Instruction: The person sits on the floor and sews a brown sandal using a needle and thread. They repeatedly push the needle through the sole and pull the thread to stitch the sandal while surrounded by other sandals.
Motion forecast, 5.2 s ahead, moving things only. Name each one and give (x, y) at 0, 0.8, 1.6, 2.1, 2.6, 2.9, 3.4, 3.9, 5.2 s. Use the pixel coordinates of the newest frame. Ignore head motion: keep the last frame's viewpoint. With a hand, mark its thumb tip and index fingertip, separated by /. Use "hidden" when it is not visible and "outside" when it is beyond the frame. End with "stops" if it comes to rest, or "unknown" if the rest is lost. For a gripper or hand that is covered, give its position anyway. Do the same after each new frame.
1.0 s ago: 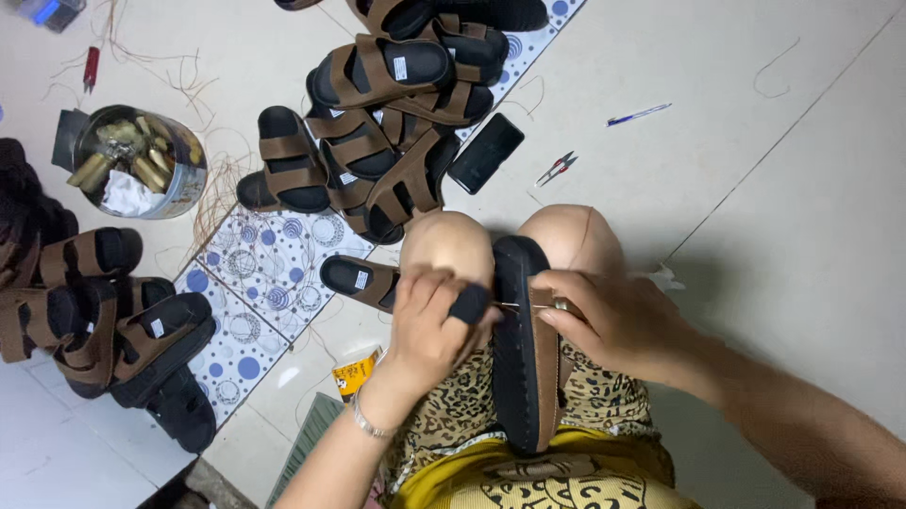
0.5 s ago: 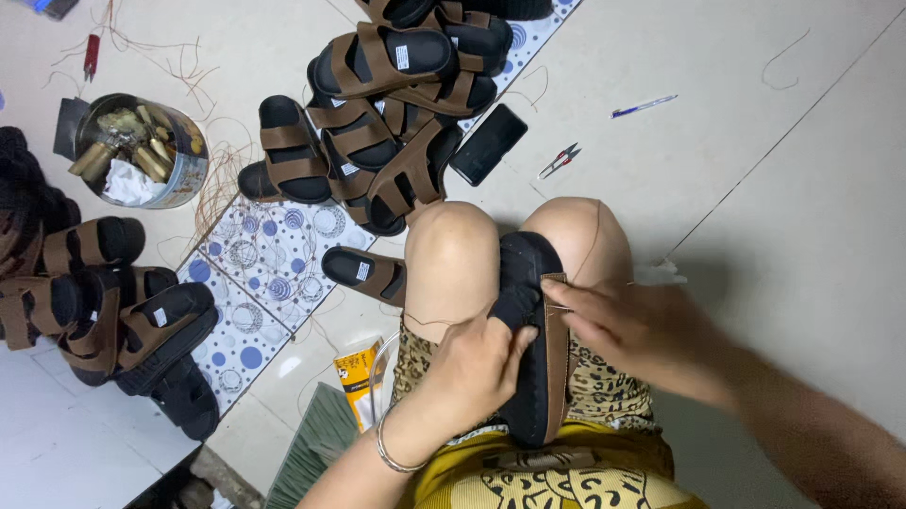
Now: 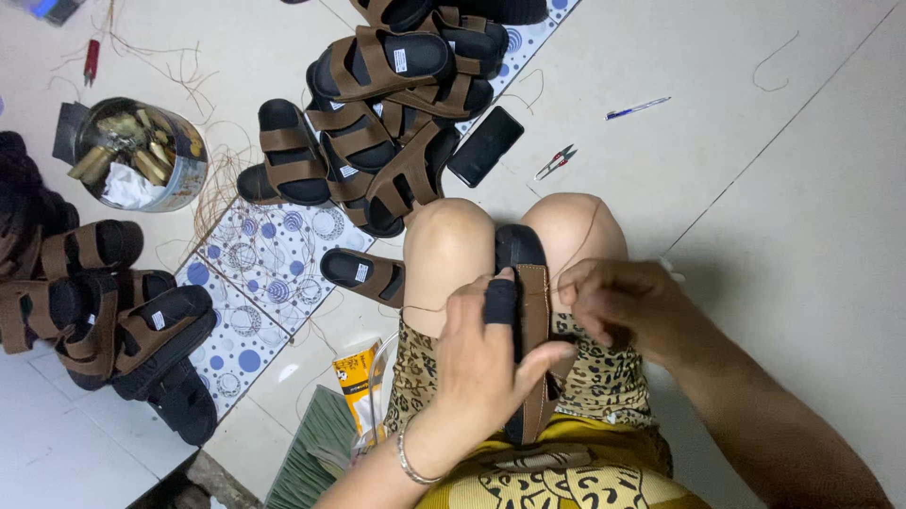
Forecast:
brown sandal with black sole: (525, 334) (518, 320) (525, 322) (514, 322) (509, 316) (509, 316) (509, 320) (507, 315) (516, 311)
sewing awl with wooden handle: (570, 302) (590, 303) hidden hidden hidden (675, 257) (601, 276) (529, 296) (674, 306)
brown sewing thread: (578, 249) (562, 269) (573, 242) (547, 291) (470, 247) (459, 272) (479, 288) (479, 288) (508, 292)
left hand: (566, 346)/(504, 274) (539, 322)/(487, 277) (552, 336)/(490, 283) (476, 322)/(509, 321) (417, 114)/(449, 114) (347, 172)/(347, 193) (497, 333)/(493, 223) (505, 321)/(490, 233) (469, 301)/(445, 306)
right hand: (591, 299)/(594, 324) (559, 306)/(548, 313) (558, 303)/(558, 274) (707, 234)/(701, 214) (578, 291)/(569, 338) (644, 228)/(641, 214) (569, 324)/(531, 295) (569, 327)/(522, 286) (674, 302)/(628, 274)

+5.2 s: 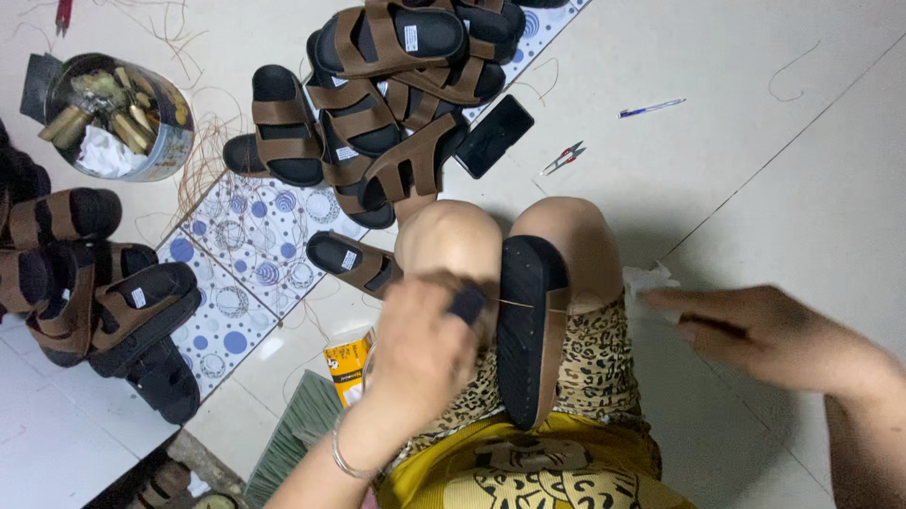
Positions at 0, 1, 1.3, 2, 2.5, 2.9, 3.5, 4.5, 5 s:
sewing awl with wooden handle: (685, 327) (587, 327) (556, 328) hidden hidden (682, 269) (573, 305) (537, 290) (567, 306)
brown sewing thread: (521, 305) (470, 293) (440, 305) (463, 274) (478, 254) (459, 256) hidden hidden (514, 299)
left hand: (484, 317)/(458, 320) (552, 362)/(540, 360) (519, 339)/(516, 345) (511, 265)/(515, 265) (417, 125)/(438, 132) (333, 193)/(320, 209) (517, 336)/(506, 239) (531, 321)/(492, 287) (512, 314)/(504, 307)
right hand: (685, 322)/(640, 290) (559, 310)/(533, 308) (530, 319)/(528, 315) (560, 288)/(549, 267) (580, 292)/(571, 327) (673, 246)/(690, 200) (592, 328)/(546, 299) (542, 299)/(524, 269) (568, 319)/(554, 280)

